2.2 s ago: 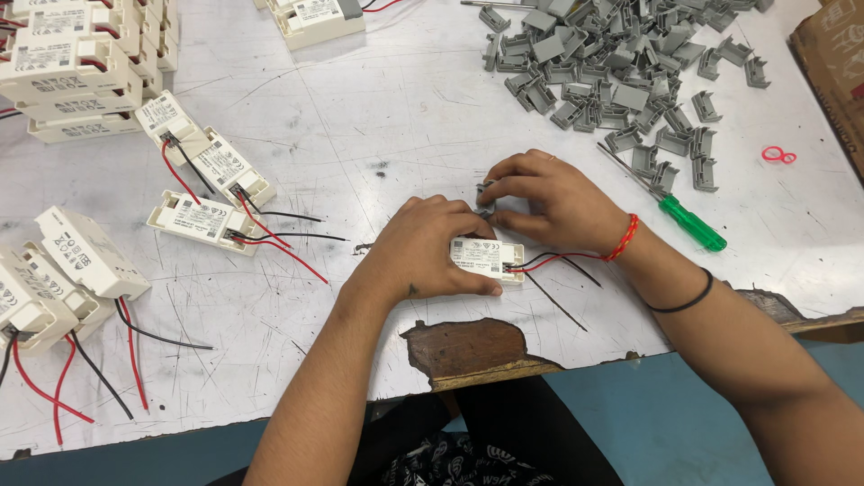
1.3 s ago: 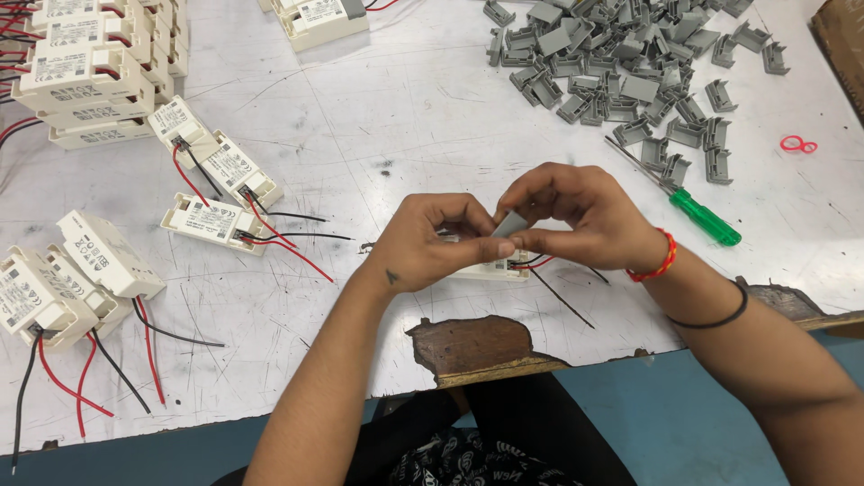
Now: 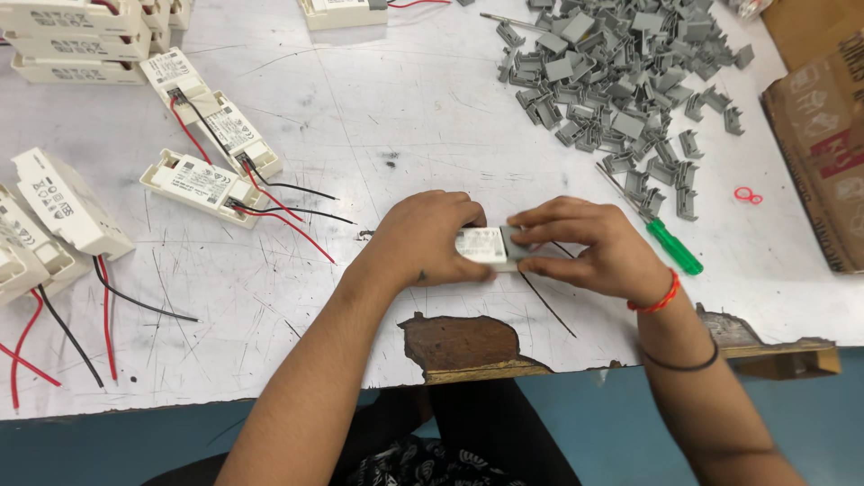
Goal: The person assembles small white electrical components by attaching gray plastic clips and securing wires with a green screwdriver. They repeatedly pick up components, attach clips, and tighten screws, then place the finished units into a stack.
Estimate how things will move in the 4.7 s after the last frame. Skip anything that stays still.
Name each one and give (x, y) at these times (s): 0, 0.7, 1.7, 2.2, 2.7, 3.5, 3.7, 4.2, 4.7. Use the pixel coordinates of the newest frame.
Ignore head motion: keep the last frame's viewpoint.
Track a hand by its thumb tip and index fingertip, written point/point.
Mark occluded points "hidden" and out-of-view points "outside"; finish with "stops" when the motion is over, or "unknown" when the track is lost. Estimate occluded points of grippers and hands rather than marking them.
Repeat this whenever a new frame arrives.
white LED driver with red and black wires: (486, 248) (494, 243) (505, 240) (501, 241) (504, 243) (499, 242) (484, 225) (458, 202) (370, 99)
gray plastic clip: (514, 243) (516, 232) (525, 250) (523, 233) (530, 231) (521, 230) (504, 209) (481, 194) (389, 75)
left hand: (484, 280)/(471, 238) (515, 260)/(502, 229) (520, 264)/(507, 225) (512, 215)/(500, 212) (534, 273)/(516, 223) (531, 265)/(510, 230) (502, 243)/(489, 207) (473, 228)/(468, 180) (408, 146)/(424, 115)
right hand: (527, 272)/(517, 239) (516, 256)/(519, 225) (523, 261)/(527, 228) (506, 274)/(527, 203) (528, 254)/(532, 218) (511, 256)/(528, 226) (509, 247)/(520, 198) (516, 248)/(525, 214) (518, 244)/(528, 217)

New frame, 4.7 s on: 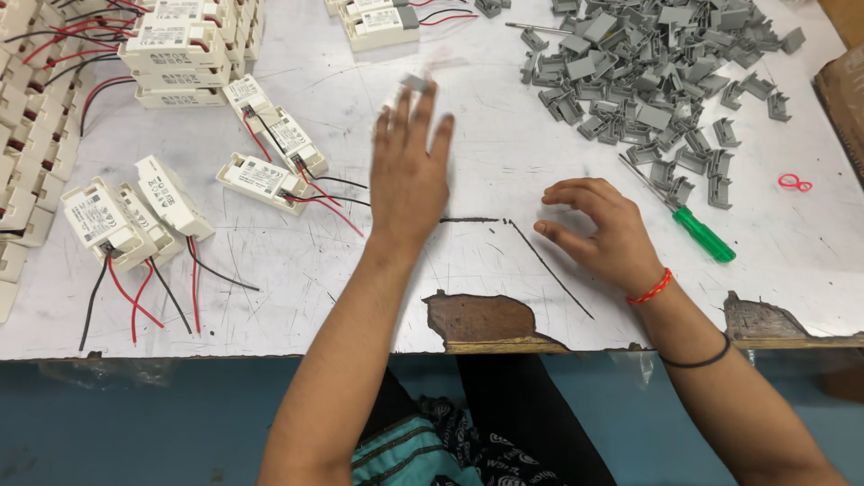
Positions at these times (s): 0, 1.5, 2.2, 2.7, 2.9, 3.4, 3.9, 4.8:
white LED driver with red and black wires: (401, 105) (381, 72) stops
white LED driver with red and black wires: (266, 182) (476, 213) (492, 211) stops
white LED driver with red and black wires: (293, 142) (421, 168) (433, 153) stops
gray plastic clip: (416, 84) (399, 49) stops
gray plastic clip: hidden hidden (594, 150) (581, 158) (592, 147) (544, 176) (541, 174) (526, 198)
gray plastic clip: hidden hidden (575, 136) (522, 159) stops
left hand: (434, 144)/(447, 116) (492, 225)/(469, 174) (509, 235)/(505, 192) (512, 240)/(506, 196) (512, 240)/(505, 196) (508, 238)/(499, 193) (509, 233)/(502, 190) (509, 239)/(495, 196)
right hand: (537, 229)/(546, 204) (616, 95)/(620, 95) (599, 169)/(596, 157) (576, 177)/(581, 150) (594, 148)/(598, 133) (567, 199)/(556, 185) (543, 186)/(529, 167) (540, 219)/(531, 196)

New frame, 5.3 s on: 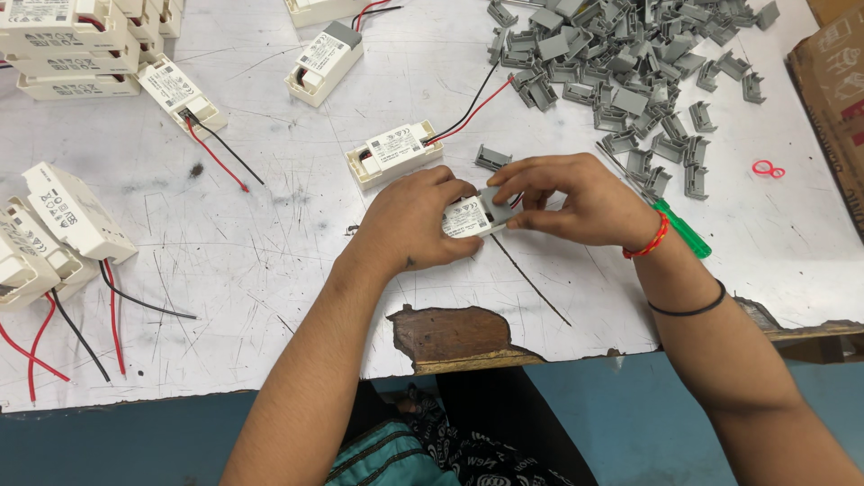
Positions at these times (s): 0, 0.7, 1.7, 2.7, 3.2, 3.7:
white LED driver with red and black wires: (462, 217) (460, 207) (459, 203) (466, 197) (472, 199) (459, 200)
gray plastic clip: (498, 204) (489, 194) (485, 187) (497, 195) (495, 208) (485, 200)
left hand: (473, 247)/(466, 197) (473, 217)/(462, 187) (481, 224)/(470, 167) (487, 224)/(482, 159) (492, 224)/(481, 179) (480, 198)/(468, 180)
right hand: (514, 226)/(501, 202) (508, 241)/(491, 188) (493, 225)/(480, 173) (498, 220)/(498, 169) (491, 220)/(501, 185) (481, 236)/(486, 179)

